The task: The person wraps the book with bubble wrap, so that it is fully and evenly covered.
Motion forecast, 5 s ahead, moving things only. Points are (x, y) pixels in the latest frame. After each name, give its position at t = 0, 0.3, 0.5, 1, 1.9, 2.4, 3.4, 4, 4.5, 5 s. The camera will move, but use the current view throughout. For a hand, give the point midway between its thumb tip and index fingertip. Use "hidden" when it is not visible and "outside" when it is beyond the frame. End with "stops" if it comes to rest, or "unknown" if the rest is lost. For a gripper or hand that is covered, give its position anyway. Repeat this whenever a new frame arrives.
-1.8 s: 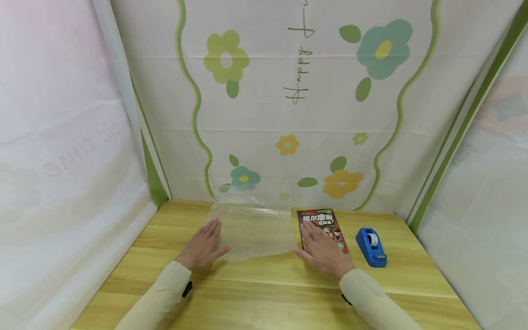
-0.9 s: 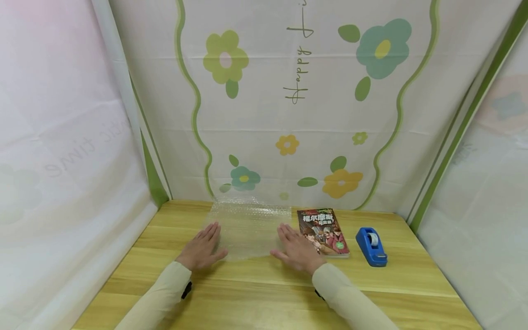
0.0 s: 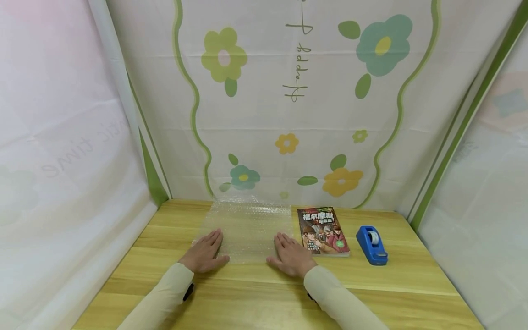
left hand: (223, 248) (222, 249) (219, 247) (212, 249) (216, 255) (211, 250) (216, 256) (207, 247) stops

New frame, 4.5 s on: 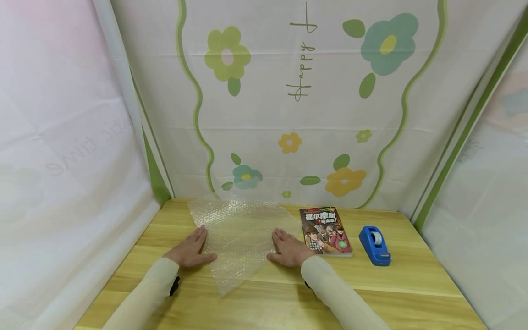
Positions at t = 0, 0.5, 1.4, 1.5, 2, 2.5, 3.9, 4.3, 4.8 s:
left hand: (209, 245) (208, 245) (212, 241) (214, 241) (228, 235) (254, 231) (300, 239) (306, 243) (306, 246)
right hand: (270, 247) (269, 245) (271, 240) (272, 239) (287, 233) (310, 232) (349, 230) (347, 240) (344, 243)

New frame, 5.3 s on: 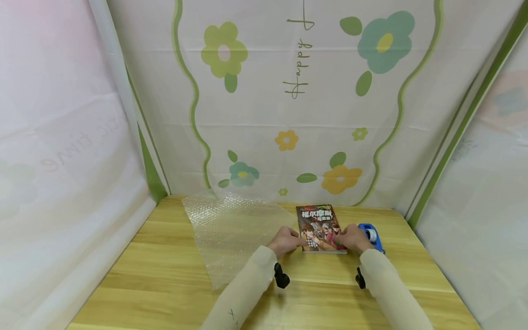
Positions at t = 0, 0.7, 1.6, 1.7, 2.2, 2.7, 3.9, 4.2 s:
book with cartoon cover: (321, 228) (321, 229) (321, 228) (321, 228) (320, 228) (319, 226) (321, 216) (315, 212)
left hand: (305, 246) (306, 239) (309, 236) (309, 235) (307, 234) (305, 235) (302, 229) (295, 225)
right hand: (341, 242) (341, 242) (341, 241) (341, 241) (342, 241) (342, 241) (339, 233) (333, 227)

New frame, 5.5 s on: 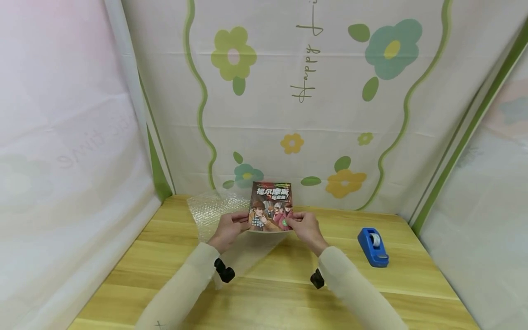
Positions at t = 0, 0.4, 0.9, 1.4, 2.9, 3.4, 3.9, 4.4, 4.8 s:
book with cartoon cover: (271, 207) (256, 209) (245, 216) (243, 218) (241, 223) stops
left hand: (249, 221) (235, 224) (223, 229) (221, 232) (219, 234) (218, 234) (216, 238) (219, 244) (219, 250)
right hand: (287, 220) (272, 223) (259, 229) (257, 233) (255, 240) (255, 241) (260, 240) (264, 239) (265, 245)

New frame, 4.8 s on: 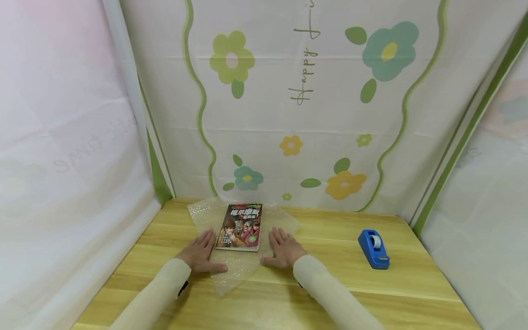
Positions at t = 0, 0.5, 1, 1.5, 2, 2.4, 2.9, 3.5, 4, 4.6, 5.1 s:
clear bubble wrap sheet: (241, 237) (241, 237) (248, 238) (262, 242) (277, 245) (287, 246) stops
book with cartoon cover: (240, 226) (241, 227) (249, 229) (262, 232) (277, 236) (287, 237) (292, 237) stops
left hand: (218, 253) (220, 254) (229, 257) (244, 260) (259, 263) unknown

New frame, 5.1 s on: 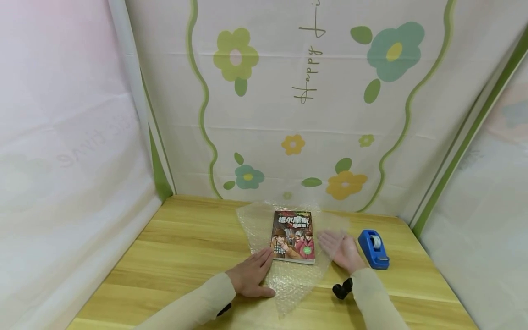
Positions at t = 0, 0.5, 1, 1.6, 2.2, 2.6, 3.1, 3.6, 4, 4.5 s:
right hand: (336, 233) (326, 229) (314, 228) (303, 237) (298, 241) (297, 246) (300, 257) (296, 257) (293, 258) (292, 260)

